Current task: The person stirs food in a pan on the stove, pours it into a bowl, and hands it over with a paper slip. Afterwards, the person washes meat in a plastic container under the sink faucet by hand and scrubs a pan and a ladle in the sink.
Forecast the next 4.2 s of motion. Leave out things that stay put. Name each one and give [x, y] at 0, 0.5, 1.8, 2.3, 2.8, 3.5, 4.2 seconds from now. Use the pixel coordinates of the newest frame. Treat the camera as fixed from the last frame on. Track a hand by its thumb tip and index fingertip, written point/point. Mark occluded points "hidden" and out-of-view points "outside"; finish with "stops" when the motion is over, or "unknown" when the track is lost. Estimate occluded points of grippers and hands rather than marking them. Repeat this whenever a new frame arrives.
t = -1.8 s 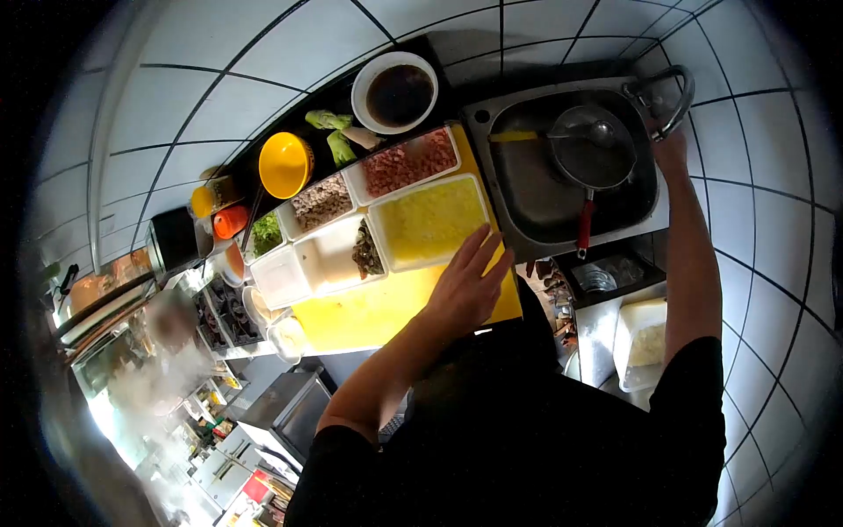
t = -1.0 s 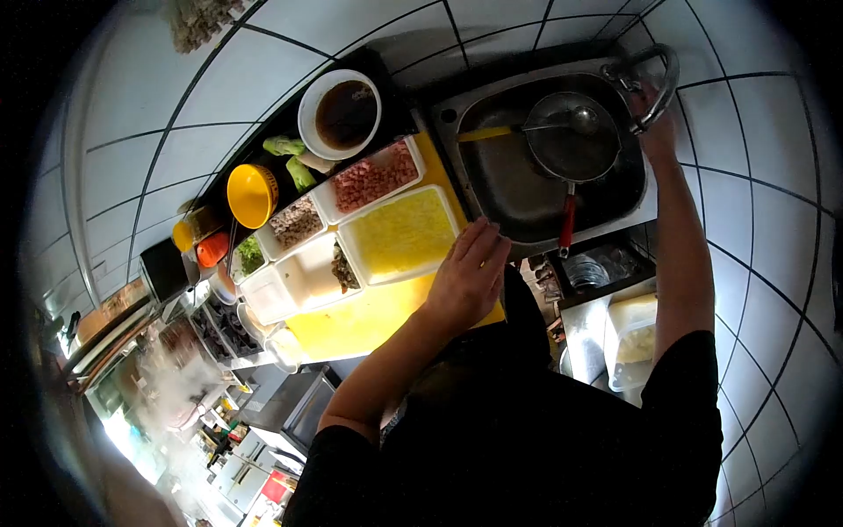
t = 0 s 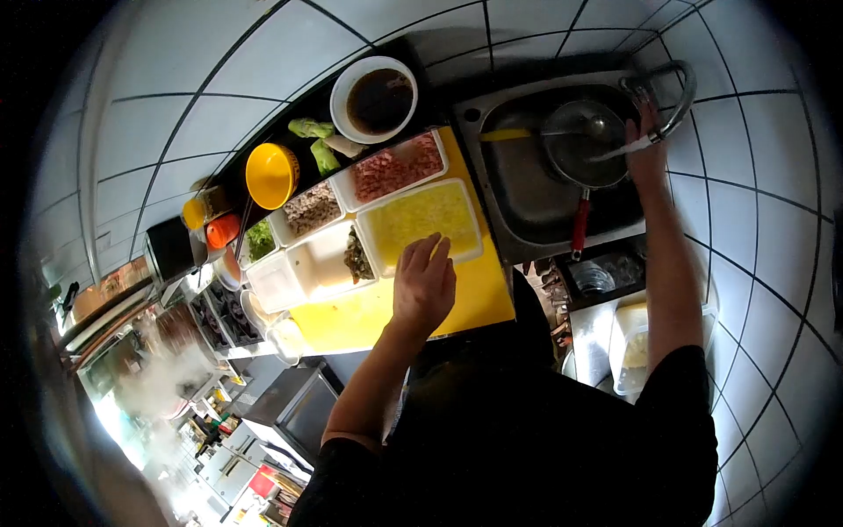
white plastic container of diced pink meat: [393, 170] [393, 170] [595, 150] [597, 161] [609, 160] [601, 164] [612, 167]
left hand: [445, 261]/[447, 240] [449, 289]/[447, 267] [541, 222]/[518, 178] [563, 141]/[554, 136] [577, 133]/[570, 126] [565, 135]/[562, 138] [580, 136]/[574, 132]
right hand: [631, 119]/[644, 99] [583, 134]/[571, 139] [645, 173]/[650, 179] [632, 165]/[640, 145] [583, 175]/[575, 158] [603, 167]/[602, 163] [598, 192]/[596, 188]

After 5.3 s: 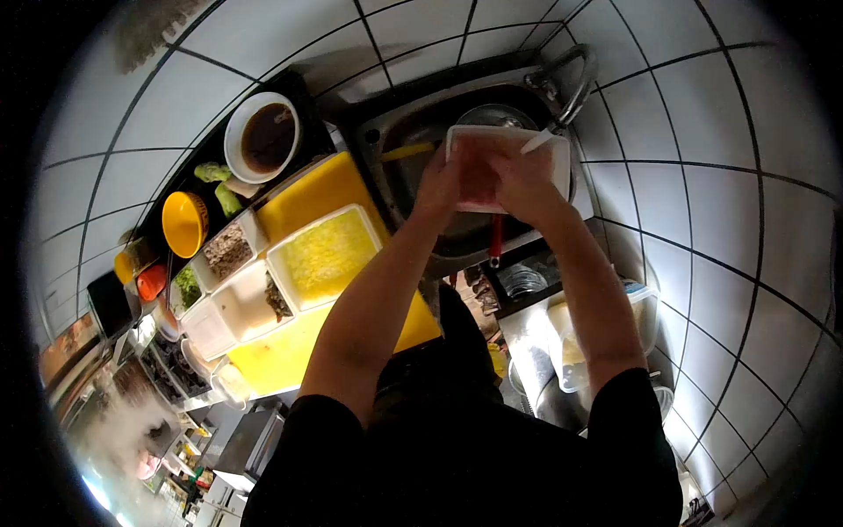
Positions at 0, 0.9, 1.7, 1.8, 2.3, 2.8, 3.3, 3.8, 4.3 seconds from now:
white plastic container of diced pink meat: [507, 166] [505, 167] [505, 167] [506, 168] [474, 155] [460, 150] [473, 160] stops
left hand: [454, 140]/[463, 141] [457, 142]/[459, 143] [453, 144]/[455, 146] [451, 145]/[455, 147] [414, 152]/[409, 143] [402, 159]/[395, 144] [415, 159]/[416, 150] [409, 152]/[411, 140] [407, 150]/[412, 144]
right hand: [500, 173]/[492, 157] [493, 200]/[492, 196] [575, 76]/[555, 80] [597, 80]/[575, 72] [564, 148]/[542, 137] [541, 139]/[536, 131] [465, 174]/[495, 131] [437, 184]/[433, 166] [476, 184]/[478, 176]

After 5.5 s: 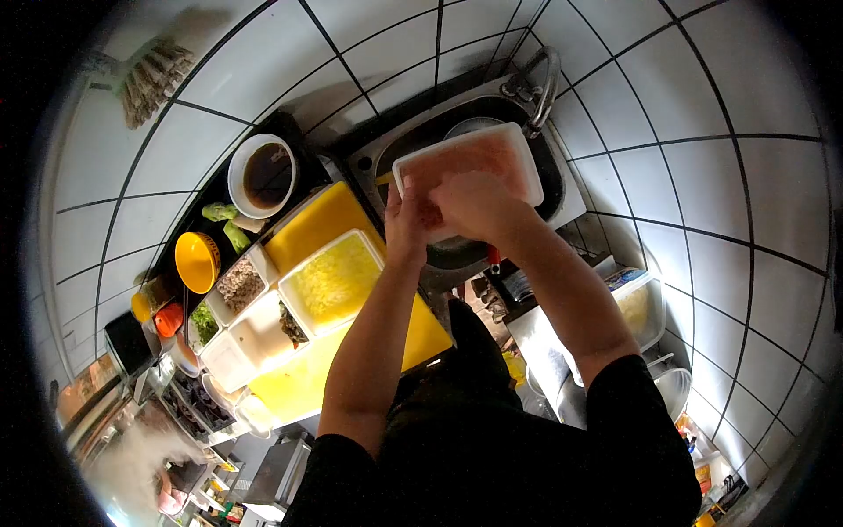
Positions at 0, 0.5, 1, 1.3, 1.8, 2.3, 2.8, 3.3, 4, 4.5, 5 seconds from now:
white plastic container of diced pink meat: [466, 177] [446, 170] [439, 166] [435, 165] [432, 163] [430, 162] [432, 162] [432, 158] [436, 152] [443, 153] [447, 158]
left hand: [407, 178]/[413, 168] [389, 176]/[381, 163] [394, 180]/[368, 166] [404, 181]/[359, 167] [404, 189]/[356, 168] [411, 191]/[352, 167] [418, 198]/[357, 165] [425, 189]/[354, 161] [442, 186]/[376, 146] [459, 188]/[399, 145] [467, 195]/[417, 149]
right hand: [454, 214]/[450, 206] [526, 172]/[530, 157] [520, 141]/[501, 134] [511, 139]/[496, 131] [511, 138]/[494, 131] [510, 139]/[492, 131] [510, 140]/[493, 131] [509, 139]/[490, 132] [499, 139]/[489, 133] [502, 146]/[495, 138] [503, 156]/[498, 145]

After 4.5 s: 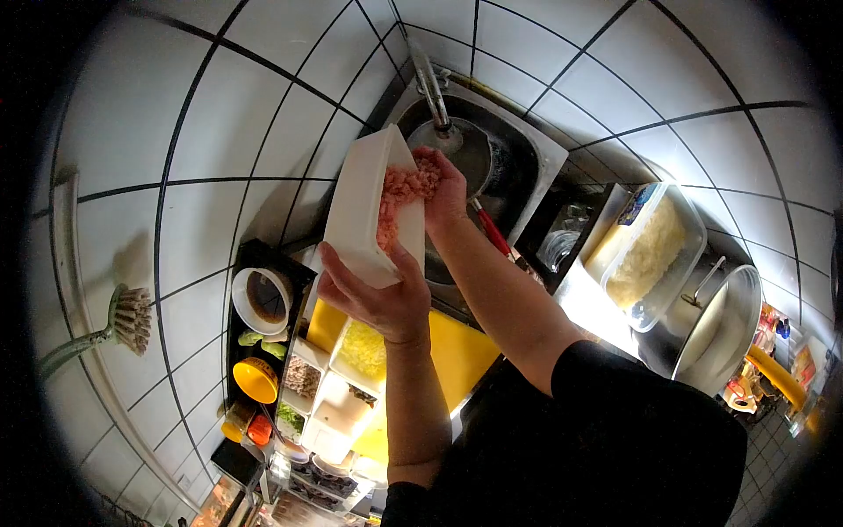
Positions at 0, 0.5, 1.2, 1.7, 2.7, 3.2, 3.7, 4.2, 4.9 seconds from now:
white plastic container of diced pink meat: [375, 207] [383, 206] [386, 205] [385, 207] [390, 209] [391, 217] [384, 233] [381, 248] [404, 240]
left hand: [394, 241]/[318, 243] [404, 242]/[331, 239] [408, 239]/[338, 234] [408, 239]/[335, 237] [407, 240]/[338, 234] [376, 254]/[324, 253] [353, 274]/[332, 261] [348, 285]/[334, 269] [352, 283]/[366, 268]
right hand: [438, 152]/[425, 151] [448, 158]/[435, 153] [455, 162]/[442, 154] [459, 162]/[448, 155] [464, 165]/[451, 159] [471, 156]/[455, 154] [356, 224]/[350, 210] [403, 216]/[391, 189] [457, 196]/[455, 170]

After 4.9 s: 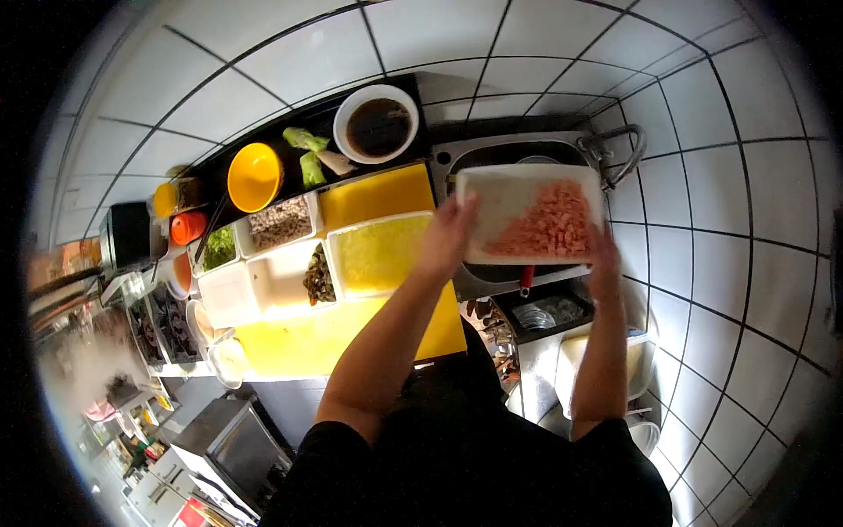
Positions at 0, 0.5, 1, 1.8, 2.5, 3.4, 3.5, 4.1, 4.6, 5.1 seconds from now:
white plastic container of diced pink meat: [529, 213] [520, 190] [396, 184] [384, 187] stops
steel ladle with yellow handle: hidden hidden [522, 179] [526, 177] [519, 220] [522, 216] [521, 214] [533, 221] [511, 224] [494, 226]
dark steel wool scourer: hidden hidden hidden hidden [576, 207] [539, 201] [533, 199] [537, 190] [533, 204] [523, 231]
left hand: [477, 198]/[478, 200] [404, 246]/[400, 225] [407, 321]/[408, 300] [522, 206]/[515, 176] [506, 234]/[497, 228] [523, 244]/[522, 245] [520, 245]/[520, 245] [524, 241]/[526, 249] [497, 263]/[491, 259] [500, 246]/[485, 248]
right hand: [596, 227]/[589, 212] [574, 204]/[570, 194] [434, 182]/[438, 160] [551, 246]/[558, 239] [583, 222]/[586, 223] [547, 195]/[551, 186] [533, 200]/[541, 188] [542, 185]/[540, 189] [542, 213]/[534, 194] [525, 238]/[524, 232]

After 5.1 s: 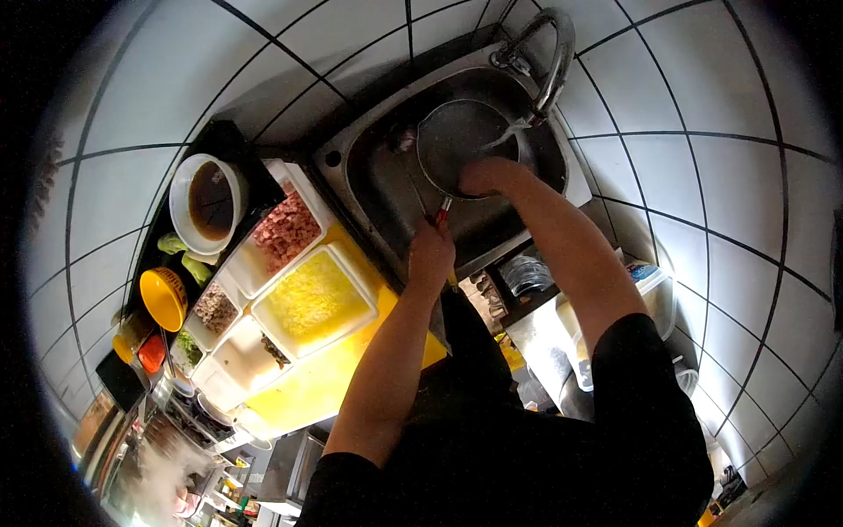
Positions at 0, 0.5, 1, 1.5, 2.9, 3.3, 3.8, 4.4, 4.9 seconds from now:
steel saucepan with red handle: [466, 149] [465, 151] [464, 150] [461, 154] [468, 157] [468, 146] [459, 153] [487, 152] [462, 133]
steel ladle with yellow handle: [424, 207] [426, 198] [425, 196] [412, 172] [414, 170] [421, 161] [418, 180] [419, 210] [400, 210]
dark steel wool scourer: [470, 190] [488, 123] [451, 188] [470, 134] [448, 196] [469, 160] [457, 138] [527, 156] [458, 200]
left hand: [444, 224]/[429, 231] [449, 215]/[437, 235] [449, 221]/[439, 231] [426, 211]/[404, 227] [427, 205]/[403, 226] [430, 199]/[404, 216] [431, 221]/[412, 217] [453, 264]/[439, 245] [437, 267]/[427, 235]
right hand: [474, 197]/[473, 189] [484, 121]/[495, 114] [468, 185]/[454, 184] [473, 161]/[471, 152] [444, 189]/[437, 184] [466, 170]/[463, 160] [463, 119]/[441, 123] [551, 153]/[532, 146] [471, 172]/[442, 165]

